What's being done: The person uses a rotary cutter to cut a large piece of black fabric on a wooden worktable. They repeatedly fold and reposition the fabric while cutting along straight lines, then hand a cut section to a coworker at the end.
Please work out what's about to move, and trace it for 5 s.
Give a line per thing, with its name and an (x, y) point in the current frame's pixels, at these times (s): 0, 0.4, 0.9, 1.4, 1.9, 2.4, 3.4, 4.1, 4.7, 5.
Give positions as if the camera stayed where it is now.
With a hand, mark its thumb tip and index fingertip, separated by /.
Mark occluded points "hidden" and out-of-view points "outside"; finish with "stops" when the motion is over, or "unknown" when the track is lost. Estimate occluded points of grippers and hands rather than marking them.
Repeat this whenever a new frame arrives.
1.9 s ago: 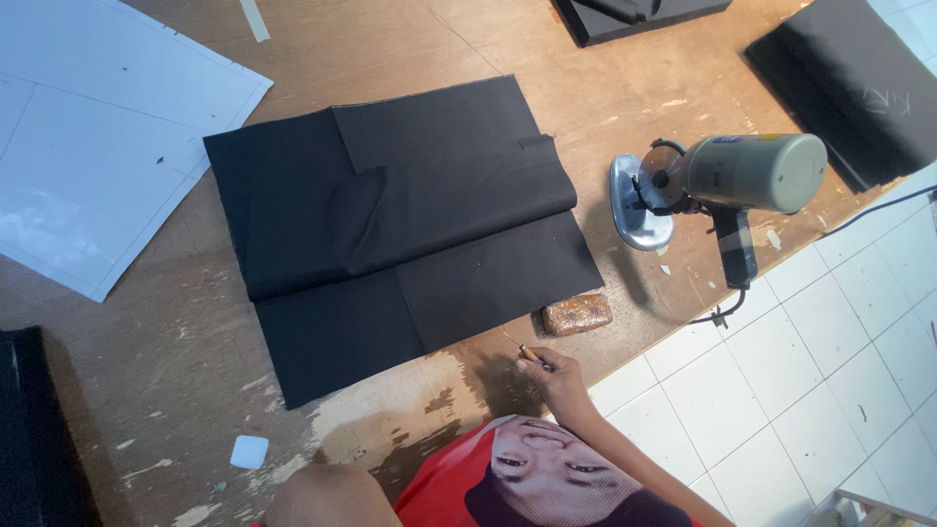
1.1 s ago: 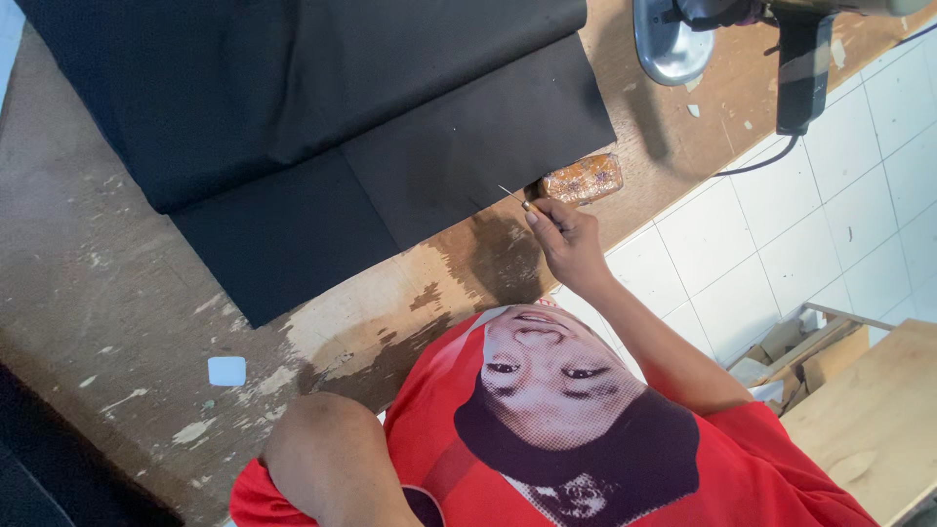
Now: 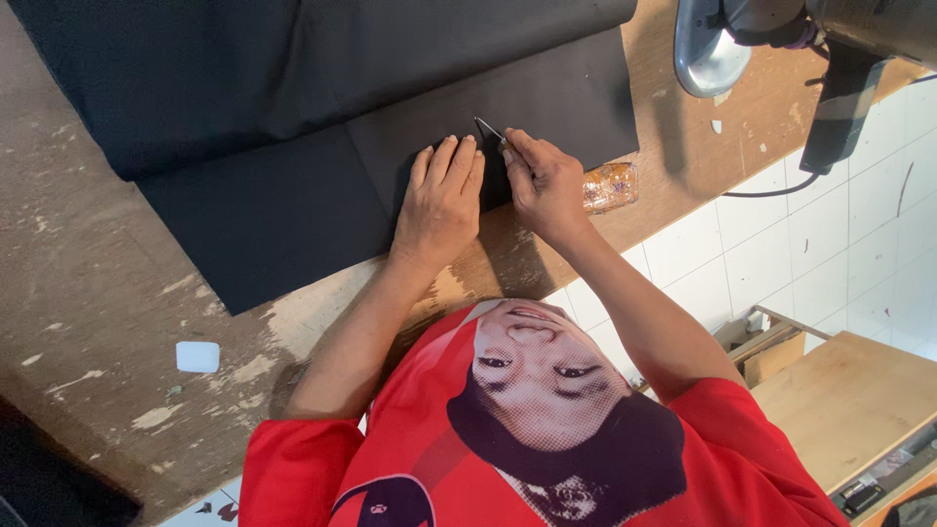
small metal awl with wooden handle: (502, 139) (501, 139) (500, 140) (499, 141) (498, 136) (490, 122) (484, 120) (505, 111) stops
left hand: (475, 181)/(477, 150) (477, 181)/(480, 146) (477, 179)/(479, 145) (475, 179)/(479, 146) (473, 180)/(477, 144) (472, 187)/(475, 137) (472, 194)/(471, 140) (470, 195)/(469, 142) (492, 194)/(490, 148) (497, 195)/(495, 146)
right hand: (509, 151)/(508, 131) (508, 152)/(507, 133) (506, 153)/(504, 133) (505, 152)/(503, 133) (504, 147)/(500, 128) (514, 145)/(514, 127) (507, 144)/(503, 123) (518, 132)/(527, 122) (517, 107)/(527, 119) (515, 131)/(535, 123)

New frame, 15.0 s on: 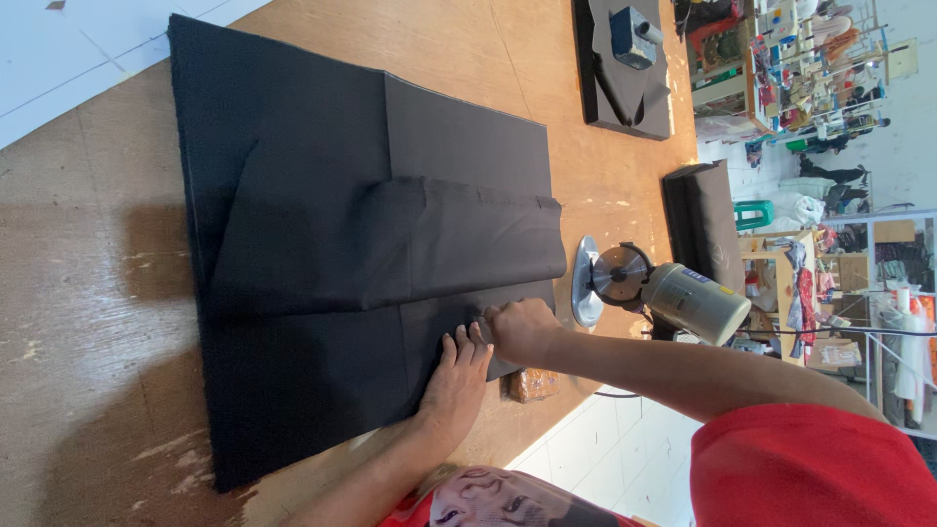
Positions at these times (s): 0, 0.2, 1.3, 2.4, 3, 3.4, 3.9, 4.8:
left hand: (475, 380)/(479, 335) (476, 377)/(479, 332) (478, 376)/(479, 333) (487, 373)/(484, 335) (489, 369)/(482, 333) (490, 370)/(482, 334) (490, 369)/(483, 334) (487, 364)/(496, 326)
right hand: (491, 336)/(501, 328) (496, 335)/(503, 322) (500, 333)/(504, 320) (502, 323)/(506, 325) (505, 314)/(513, 318) (514, 319)/(516, 319) (506, 317)/(510, 320) (492, 317)/(500, 325)

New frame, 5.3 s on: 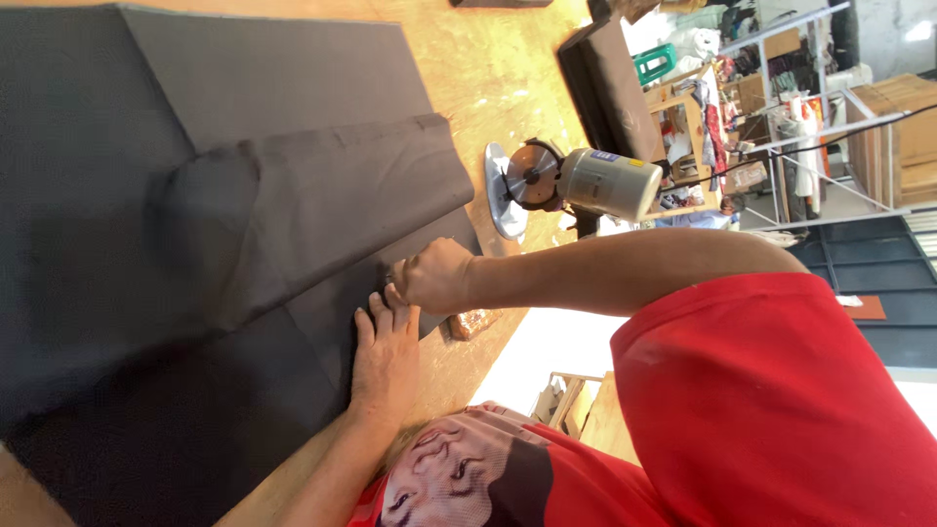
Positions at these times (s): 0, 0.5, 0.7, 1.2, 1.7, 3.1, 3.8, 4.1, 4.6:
small metal awl with wooden handle: (395, 271) (393, 284) (392, 289) (392, 284) (396, 283) (422, 291) (484, 350) (493, 329) (447, 281)
left hand: (406, 336)/(401, 291) (402, 342)/(397, 300) (396, 348)/(387, 307) (399, 346)/(383, 306) (398, 345)/(381, 308) (387, 348)/(388, 306) (402, 367)/(385, 323) (418, 297)/(412, 267) (415, 296)/(406, 275)
right hand: (404, 297)/(414, 280) (384, 302)/(405, 296) (388, 302)/(405, 298) (411, 296)/(417, 289) (403, 286)/(403, 294) (438, 299)/(443, 293) (490, 357)/(485, 352) (497, 335)/(490, 330) (449, 287)/(445, 278)

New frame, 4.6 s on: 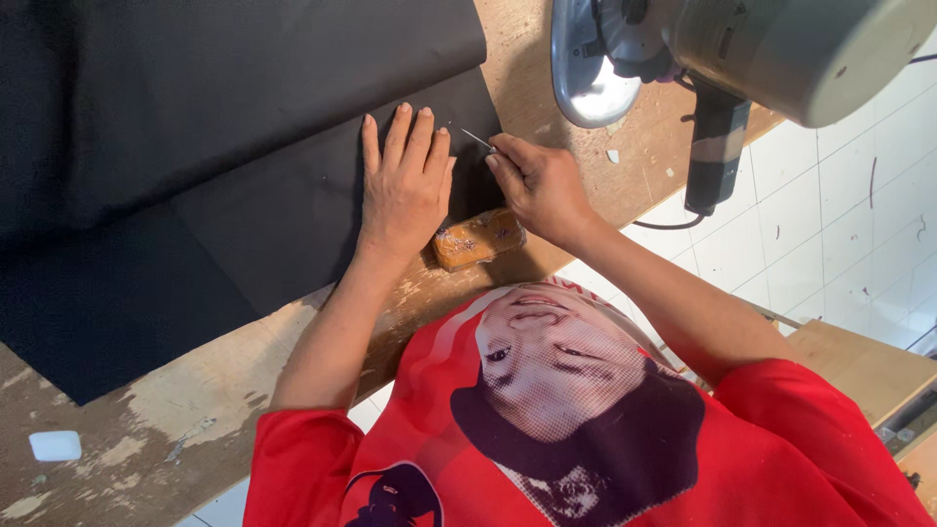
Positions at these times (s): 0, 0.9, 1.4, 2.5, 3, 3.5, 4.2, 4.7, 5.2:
small metal awl with wooden handle: (493, 149) (476, 133) (474, 128) (463, 97) (456, 100) (457, 101) (450, 105) (452, 104) (451, 82)
left hand: (452, 163)/(441, 132) (446, 150)/(438, 117) (443, 150)/(438, 116) (444, 140)/(441, 98) (440, 147)/(435, 100) (439, 152)/(439, 106) (435, 152)/(435, 104) stops
right hand: (492, 159)/(493, 144) (478, 144)/(477, 125) (476, 141)/(474, 119) (483, 114)/(493, 111) (486, 119)/(489, 107) (467, 113)/(479, 118) (474, 122)/(489, 118) (479, 123)/(490, 116) (455, 102)/(476, 106)

